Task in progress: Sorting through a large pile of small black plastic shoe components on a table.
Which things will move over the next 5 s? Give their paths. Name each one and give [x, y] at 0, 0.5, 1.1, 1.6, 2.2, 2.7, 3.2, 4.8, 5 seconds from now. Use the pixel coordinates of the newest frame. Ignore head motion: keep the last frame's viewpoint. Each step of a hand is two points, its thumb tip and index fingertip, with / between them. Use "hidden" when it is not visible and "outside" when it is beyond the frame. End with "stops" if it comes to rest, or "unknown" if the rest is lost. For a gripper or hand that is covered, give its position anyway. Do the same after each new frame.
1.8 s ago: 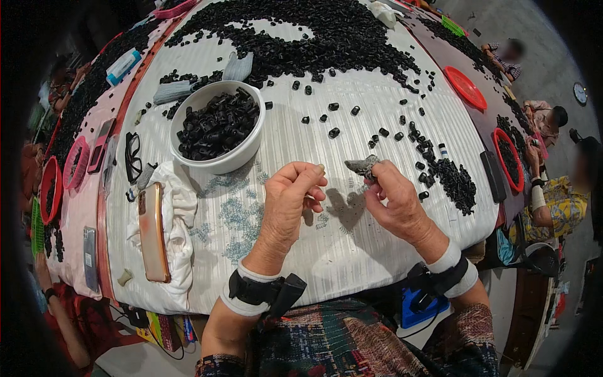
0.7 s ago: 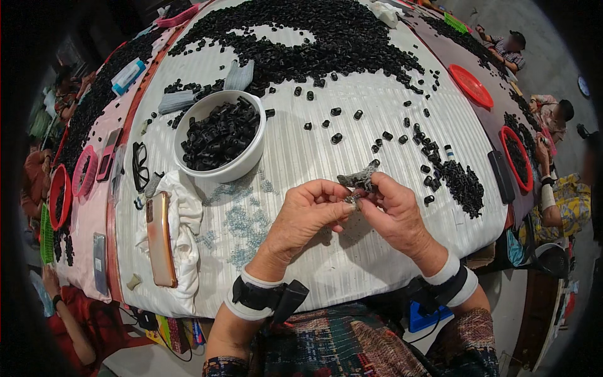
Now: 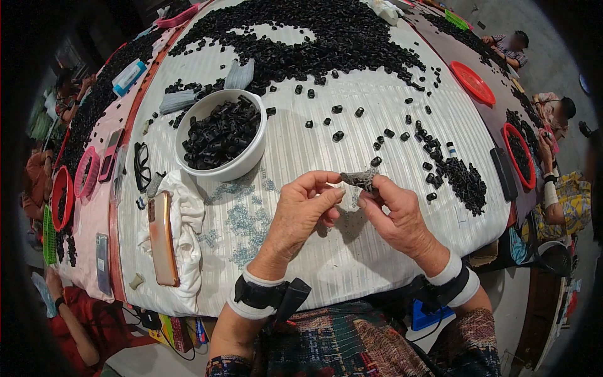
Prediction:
black plastic cap: [376, 161] [376, 161] [376, 161] [376, 161] [376, 161] [363, 173] [344, 186] stops
left hand: [339, 187]/[340, 185] [346, 193]/[346, 193] [341, 186]/[344, 208] [339, 184]/[337, 192] [333, 182]/[331, 187] [340, 188]/[338, 190] [339, 187]/[340, 180] [349, 198]/[346, 190] unknown
right hand: [364, 200]/[363, 187] [357, 193]/[356, 183] [357, 191]/[359, 186] [380, 185]/[382, 180] [395, 171]/[392, 156] [372, 180]/[363, 162] [389, 198]/[389, 187] [358, 184]/[361, 173] [358, 187]/[360, 177]

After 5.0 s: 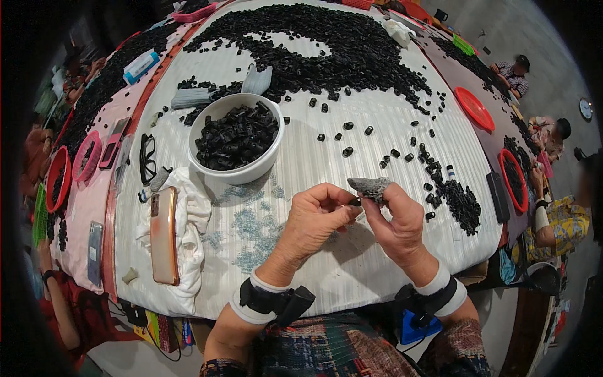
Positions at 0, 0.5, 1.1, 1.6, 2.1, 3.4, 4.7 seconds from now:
black plastic cap: [355, 202] [353, 198] [344, 183] [341, 183] [344, 187] [351, 194] [355, 204]
small black plastic plunger: [381, 202] [381, 202] [381, 202] [381, 202] hidden [357, 191] [357, 202]
right hand: [366, 200]/[369, 191] [368, 199]/[369, 188] [391, 195]/[389, 182] [401, 198]/[402, 190] [386, 203]/[386, 198] [366, 192]/[370, 183] [354, 213]/[366, 198]

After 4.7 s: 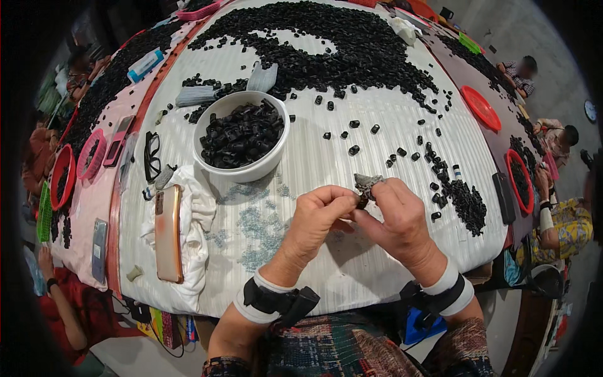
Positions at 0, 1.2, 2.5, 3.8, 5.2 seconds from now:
black plastic cap: [361, 201] [329, 164] hidden hidden hidden
small black plastic plunger: [363, 200] [324, 160] hidden hidden hidden
left hand: [352, 197]/[357, 199] [328, 170]/[330, 171] [312, 136]/[313, 135] [335, 169]/[334, 171] [341, 170]/[343, 162]
right hand: [360, 211]/[372, 195] [425, 190]/[430, 180] [396, 185]/[393, 173] [376, 175]/[372, 157] [371, 195]/[369, 185]

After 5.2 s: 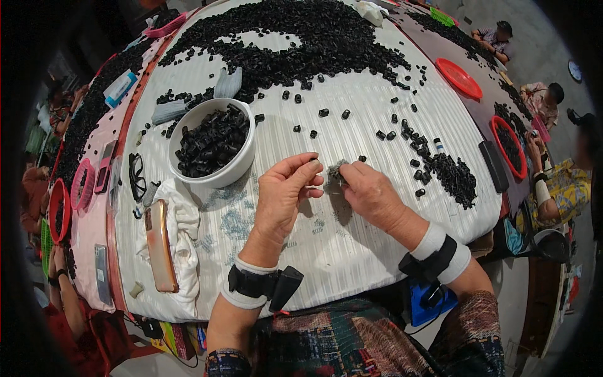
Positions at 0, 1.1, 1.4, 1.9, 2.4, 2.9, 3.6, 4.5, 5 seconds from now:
black plastic cap: hidden [339, 176] [338, 174] [339, 177] [341, 177] [341, 178] [343, 180] [331, 170] [324, 164]
left hand: [312, 164]/[314, 156] [340, 182]/[336, 176] [339, 179]/[336, 175] [342, 181]/[339, 178] [338, 183]/[338, 177] [339, 184]/[338, 177] [345, 186]/[343, 181] [339, 183]/[339, 176] [325, 170]/[323, 164]
right hand: [349, 184]/[345, 175] [349, 171]/[351, 153] [347, 171]/[350, 157] [349, 172]/[348, 157] [352, 176]/[353, 166] [355, 176]/[356, 168] [354, 177]/[356, 167] [361, 183]/[346, 171] [384, 160]/[388, 158]

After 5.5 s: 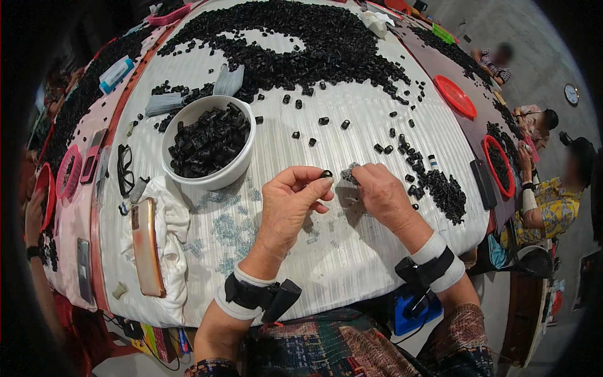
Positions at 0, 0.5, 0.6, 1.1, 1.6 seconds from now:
black plastic cap: [326, 174] [336, 184] [337, 185] [341, 189] [342, 189]
left hand: [327, 181]/[323, 174] [336, 191]/[333, 184] [336, 192]/[333, 184] [342, 194]/[338, 187] [341, 195]/[338, 188]
right hand: [365, 184]/[357, 174] [365, 190]/[354, 178] [367, 190]/[356, 179] [363, 181]/[364, 165] [352, 184]/[355, 170]

